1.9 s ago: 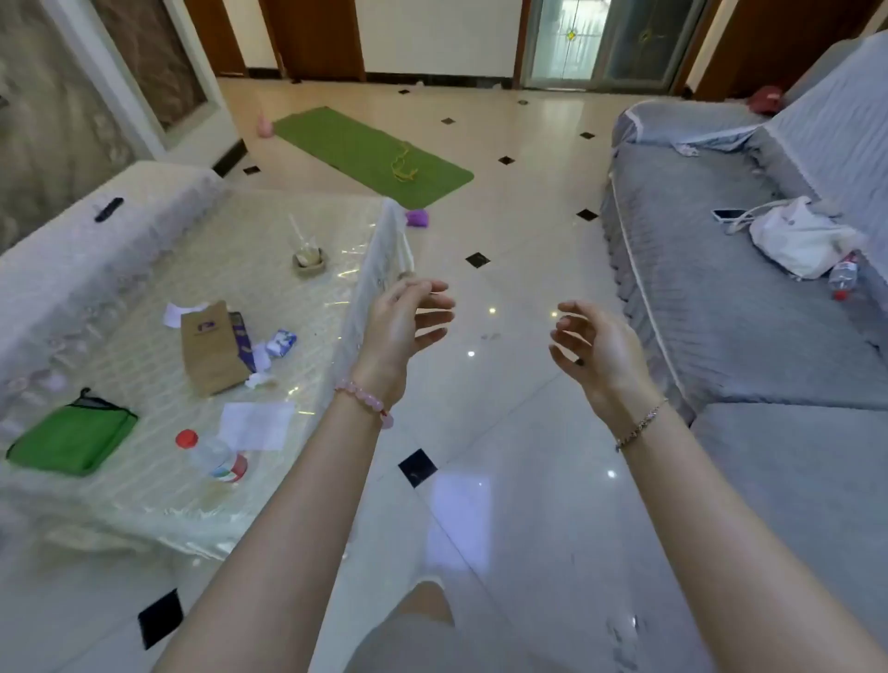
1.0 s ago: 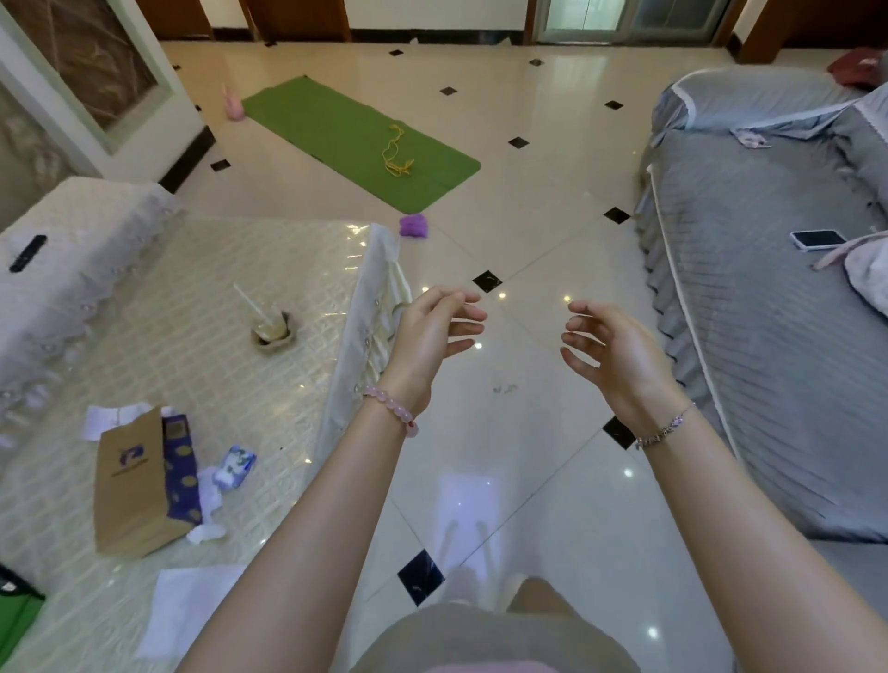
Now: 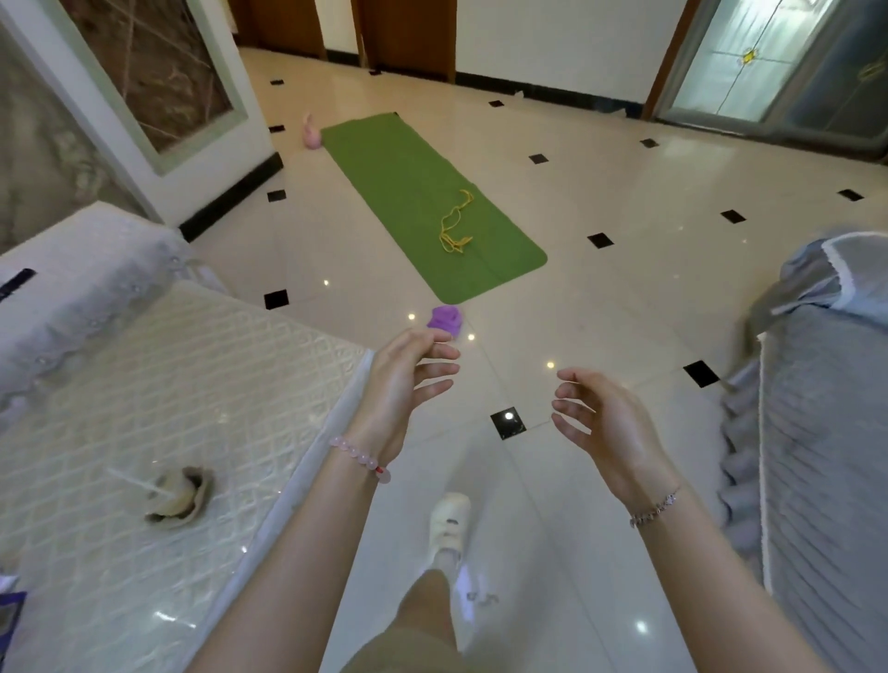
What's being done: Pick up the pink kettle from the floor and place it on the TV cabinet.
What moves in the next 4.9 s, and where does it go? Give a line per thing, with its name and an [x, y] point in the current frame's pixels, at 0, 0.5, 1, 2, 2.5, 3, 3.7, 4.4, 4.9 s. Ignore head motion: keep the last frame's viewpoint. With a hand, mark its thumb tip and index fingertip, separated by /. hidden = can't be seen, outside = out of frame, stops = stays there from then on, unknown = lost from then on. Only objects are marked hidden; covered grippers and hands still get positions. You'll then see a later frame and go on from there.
left hand: [433, 335]/[452, 337] [406, 184]/[420, 182] [431, 118]/[442, 114] [326, 38]/[334, 36] [299, 15]/[307, 15] outside outside [274, 13]/[278, 14] [300, 92]/[301, 93]
right hand: [570, 375]/[558, 375] [523, 203]/[513, 203] [512, 125]/[507, 125] [372, 51]/[366, 48] [345, 28]/[341, 26] [319, 2]/[315, 1] outside [301, 26]/[298, 24] [310, 88]/[307, 86]

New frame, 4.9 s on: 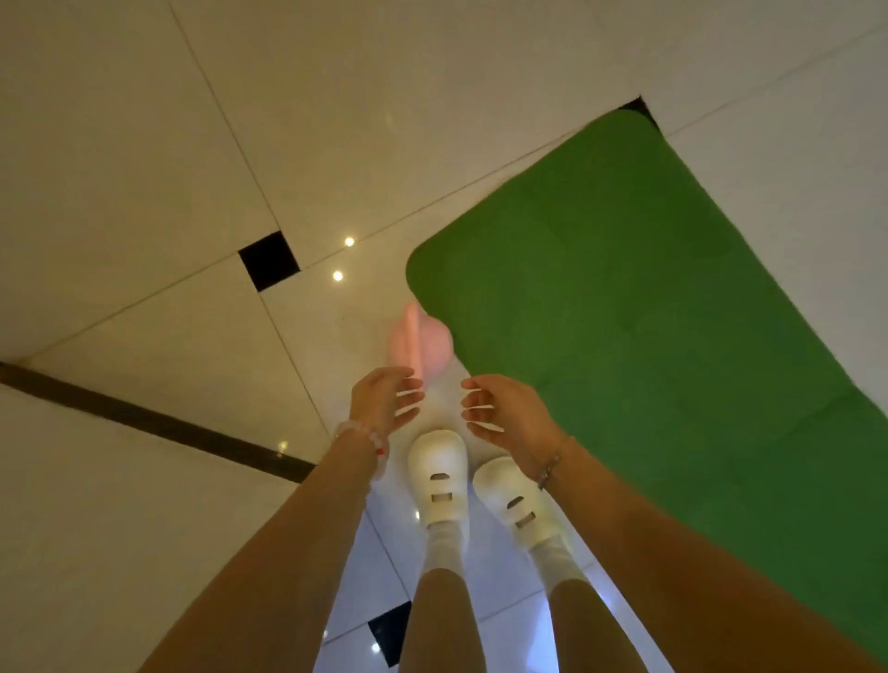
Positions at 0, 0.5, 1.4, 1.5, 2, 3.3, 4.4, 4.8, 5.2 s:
pink kettlebell: [420, 343] [425, 347] [409, 421] [418, 451] hidden hidden hidden hidden hidden
left hand: [410, 374]/[414, 372] [432, 333]/[427, 341] [370, 409]/[359, 456] [362, 444]/[329, 560] unknown
right hand: [473, 384]/[462, 388] [479, 352]/[472, 353] [614, 305]/[597, 304] [722, 315]/[697, 318] unknown

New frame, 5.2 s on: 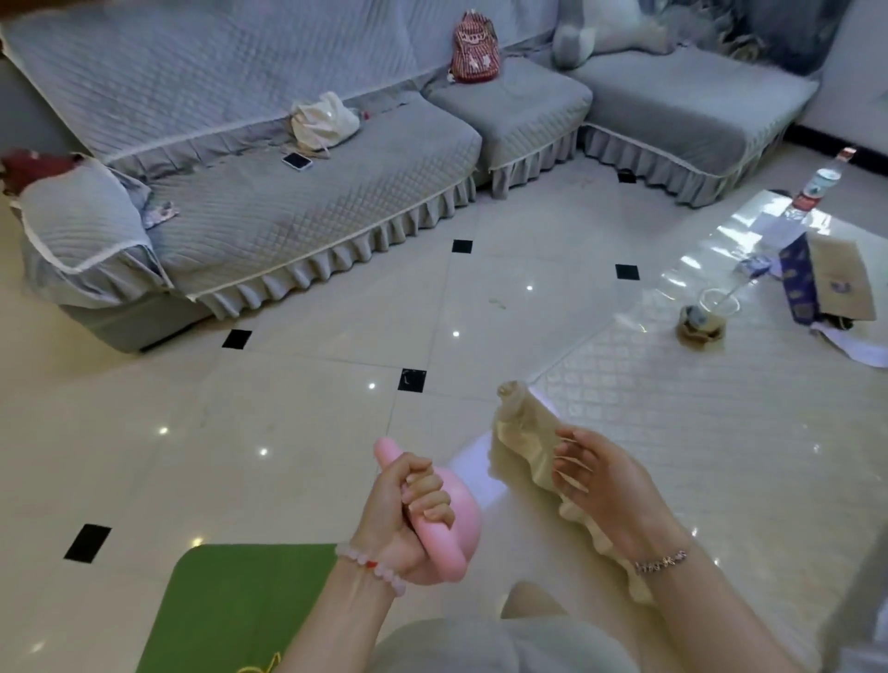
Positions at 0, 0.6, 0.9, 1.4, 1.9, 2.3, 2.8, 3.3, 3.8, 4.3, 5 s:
pink kettlebell: [438, 516] [446, 262] [455, 207] [473, 152] [532, 112] [597, 68] [660, 40] [721, 29] [818, 17] outside outside
left hand: [436, 465]/[407, 485] [439, 243]/[421, 247] [458, 192]/[442, 188] [485, 147]/[471, 138] [541, 106]/[529, 99] [608, 60]/[596, 55] [674, 38]/[664, 25] [735, 27]/[728, 15] [833, 14]/[824, 6] outside outside
right hand: [567, 434]/[551, 432] [520, 217]/[512, 216] [531, 175]/[524, 175] [543, 141]/[537, 138] [596, 101]/[590, 98] [656, 70]/[650, 66] [713, 44]/[709, 38] [782, 39]/[778, 34] [875, 24]/[870, 18] outside outside

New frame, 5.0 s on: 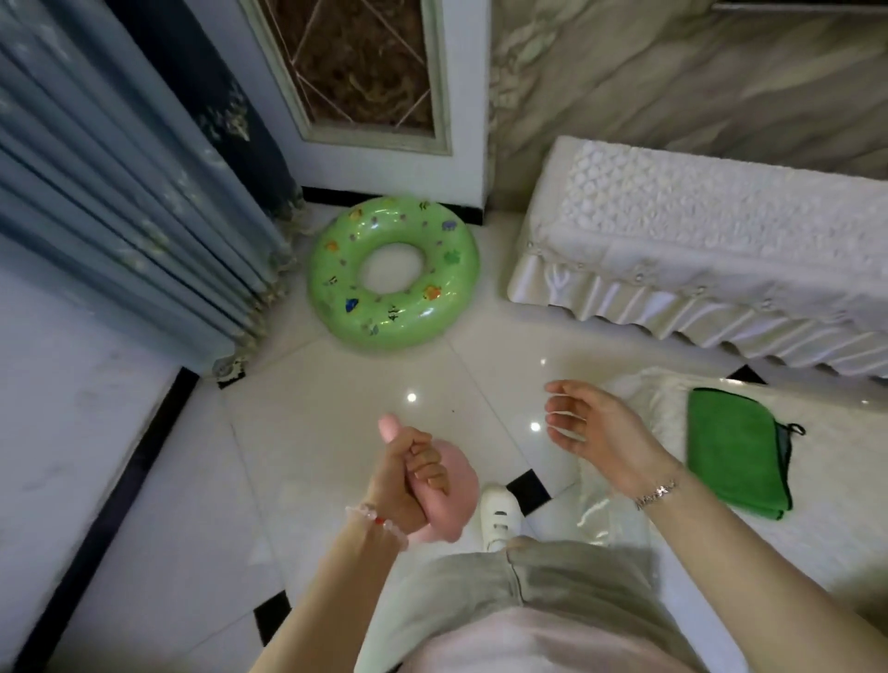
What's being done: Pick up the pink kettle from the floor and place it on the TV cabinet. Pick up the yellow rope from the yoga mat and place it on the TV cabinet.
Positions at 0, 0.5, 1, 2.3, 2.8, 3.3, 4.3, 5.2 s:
pink kettlebell: [440, 484] [499, 317] [513, 239] [599, 137] [598, 152] [598, 143] stops
left hand: [432, 438]/[408, 458] [512, 258]/[492, 252] [538, 182]/[521, 170] [620, 83]/[626, 88] [624, 85]/[611, 113] [618, 83]/[616, 103] outside outside
right hand: [559, 387]/[546, 389] [600, 235]/[590, 232] [625, 155]/[615, 152] [675, 91]/[665, 87] [669, 100]/[659, 95] [657, 90]/[649, 85] outside outside

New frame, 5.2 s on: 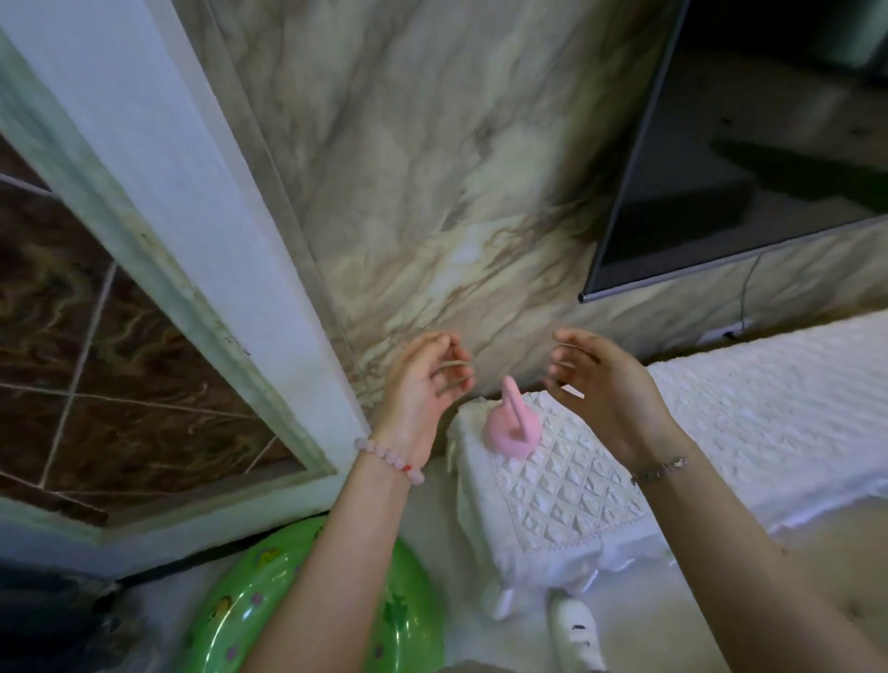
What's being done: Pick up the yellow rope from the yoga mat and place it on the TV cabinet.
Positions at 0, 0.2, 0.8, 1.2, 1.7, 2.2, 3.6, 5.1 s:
left hand: [450, 337]/[460, 341] [487, 356]/[497, 360] outside unknown
right hand: [570, 337]/[554, 337] [629, 388]/[609, 382] outside unknown

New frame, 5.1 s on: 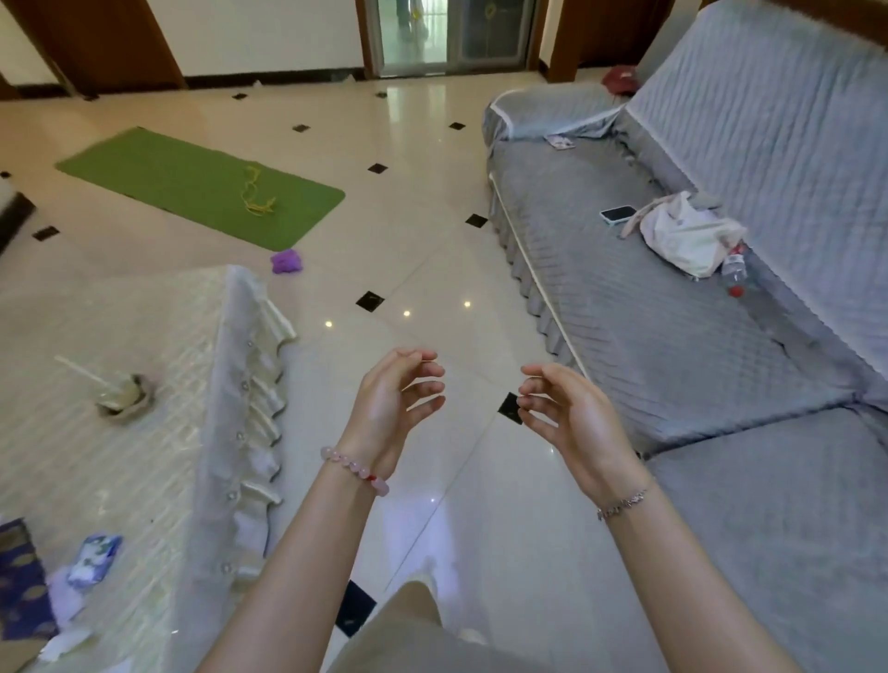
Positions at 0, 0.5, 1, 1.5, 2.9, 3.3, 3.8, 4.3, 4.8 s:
left hand: [421, 355]/[435, 357] [386, 207]/[396, 206] [326, 122]/[335, 118] [313, 69]/[320, 65] [238, 36]/[242, 31] [229, 36]/[232, 31] [205, 60]/[207, 54] [244, 153]/[245, 149] [262, 187]/[267, 196]
right hand: [540, 368]/[522, 369] [467, 209]/[454, 209] [388, 124]/[378, 124] [357, 66]/[351, 67] [279, 24]/[274, 23] [265, 24]/[261, 22] [238, 58]/[234, 56] [259, 156]/[257, 160] [277, 207]/[268, 207]

